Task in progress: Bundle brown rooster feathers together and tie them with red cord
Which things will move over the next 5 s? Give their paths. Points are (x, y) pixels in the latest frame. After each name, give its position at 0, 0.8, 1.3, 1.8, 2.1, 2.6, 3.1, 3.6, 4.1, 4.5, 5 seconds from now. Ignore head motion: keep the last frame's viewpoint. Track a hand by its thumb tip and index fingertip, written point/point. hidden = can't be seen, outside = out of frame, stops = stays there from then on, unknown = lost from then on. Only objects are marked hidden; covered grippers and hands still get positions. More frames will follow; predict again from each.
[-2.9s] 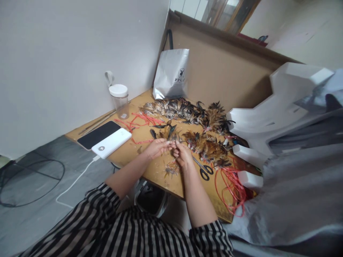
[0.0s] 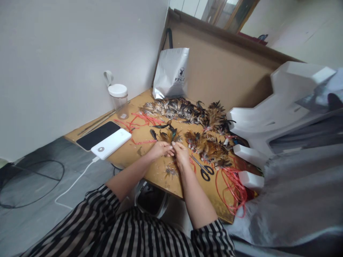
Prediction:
bunch of brown rooster feathers: (169, 136) (159, 130) (161, 131) (169, 136) (169, 137) (170, 137) (169, 135) (169, 136) (162, 132) (162, 132) (168, 133)
left hand: (175, 148)/(174, 151) (164, 137)/(165, 137) (166, 138)/(167, 139) (173, 146)/(174, 149) (174, 147)/(174, 150) (174, 148)/(173, 151) (172, 145)/(172, 149) (173, 146)/(173, 150) (168, 141)/(169, 142) (168, 141)/(169, 141) (170, 143)/(172, 144)
right hand: (174, 143)/(173, 148) (174, 153)/(174, 154) (177, 148)/(176, 149) (178, 142)/(177, 144) (178, 142)/(177, 143) (178, 142)/(177, 144) (174, 143)/(174, 143) (174, 144)/(174, 144) (178, 148)/(177, 149) (177, 151)/(176, 153) (178, 143)/(178, 145)

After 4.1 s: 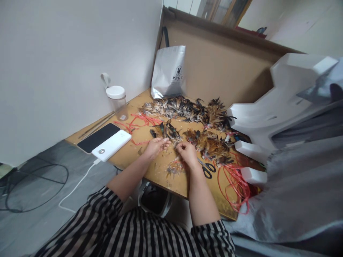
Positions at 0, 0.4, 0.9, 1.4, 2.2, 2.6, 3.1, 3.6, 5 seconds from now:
bunch of brown rooster feathers: (161, 131) (161, 132) (167, 133) (169, 134) (169, 135) (169, 135) (163, 132) (168, 133) (168, 136)
left hand: (168, 140)/(169, 141) (168, 140)/(169, 141) (170, 142)/(172, 144) (172, 145)/(175, 146) (173, 146)/(173, 148) (173, 146)/(173, 148) (168, 140)/(169, 142) (172, 142)/(172, 145) (174, 147)/(174, 150)
right hand: (178, 147)/(177, 148) (177, 150)/(177, 152) (178, 142)/(178, 144) (176, 143)/(175, 144) (175, 142)/(175, 142) (175, 142)/(174, 142) (185, 139)/(184, 140) (172, 145)/(171, 146) (174, 144)/(175, 144)

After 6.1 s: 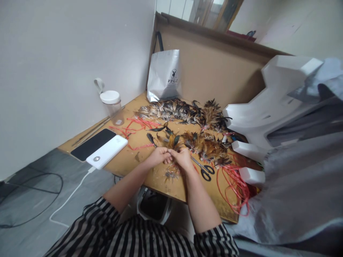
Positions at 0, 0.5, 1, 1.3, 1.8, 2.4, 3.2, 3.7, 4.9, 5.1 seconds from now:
bunch of brown rooster feathers: (170, 142) (171, 142) (158, 134) (158, 134) (164, 137) (165, 138) (165, 139) (165, 138) (158, 134) (158, 134)
left hand: (172, 155)/(172, 158) (173, 155)/(172, 158) (163, 142)/(165, 143) (164, 142)/(164, 142) (168, 146)/(169, 148) (170, 148)/(169, 151) (169, 150)/(170, 151) (171, 149)/(170, 152) (164, 142)/(166, 145) (165, 143)/(166, 145)
right hand: (170, 149)/(174, 156) (170, 150)/(174, 156) (182, 146)/(182, 147) (177, 152)/(176, 154) (173, 146)/(172, 147) (171, 147)/(171, 146) (171, 148)/(171, 147) (172, 146)/(172, 147) (176, 151)/(176, 153) (178, 147)/(176, 148)

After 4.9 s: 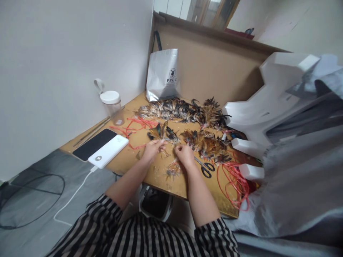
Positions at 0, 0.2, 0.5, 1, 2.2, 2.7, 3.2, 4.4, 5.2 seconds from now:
bunch of brown rooster feathers: (159, 133) (159, 133) (160, 134) (163, 135) (155, 132) (156, 132) (161, 133) (165, 136) (165, 136)
left hand: (165, 140)/(166, 143) (166, 141)/(167, 144) (166, 142)/(167, 144) (168, 145)/(170, 146) (162, 139)/(163, 139) (164, 141)/(165, 140) (166, 142)/(167, 142) (169, 146)/(170, 147) (169, 146)/(169, 149)
right hand: (177, 149)/(176, 151) (178, 145)/(177, 146) (179, 143)/(178, 145) (176, 142)/(176, 144) (173, 147)/(172, 145) (174, 146)/(174, 148) (174, 150)/(175, 151) (171, 144)/(171, 145) (172, 144)/(171, 144)

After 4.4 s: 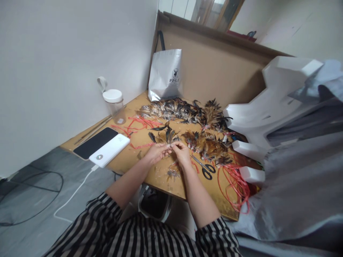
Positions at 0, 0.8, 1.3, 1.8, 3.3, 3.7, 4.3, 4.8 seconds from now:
bunch of brown rooster feathers: (167, 136) (167, 137) (155, 130) (155, 131) (163, 133) (163, 133) (168, 134) (169, 136)
left hand: (170, 146)/(171, 147) (171, 146)/(171, 150) (161, 138)/(162, 138) (162, 139)/(162, 139) (167, 143)/(169, 143) (167, 143)/(169, 143) (169, 145)/(170, 145) (170, 146)/(171, 146)
right hand: (173, 145)/(172, 145) (174, 145)/(173, 145) (176, 141)/(175, 142) (176, 147)/(175, 148) (173, 141)/(174, 147) (179, 142)/(177, 143) (174, 143)/(173, 144) (174, 144)/(173, 145)

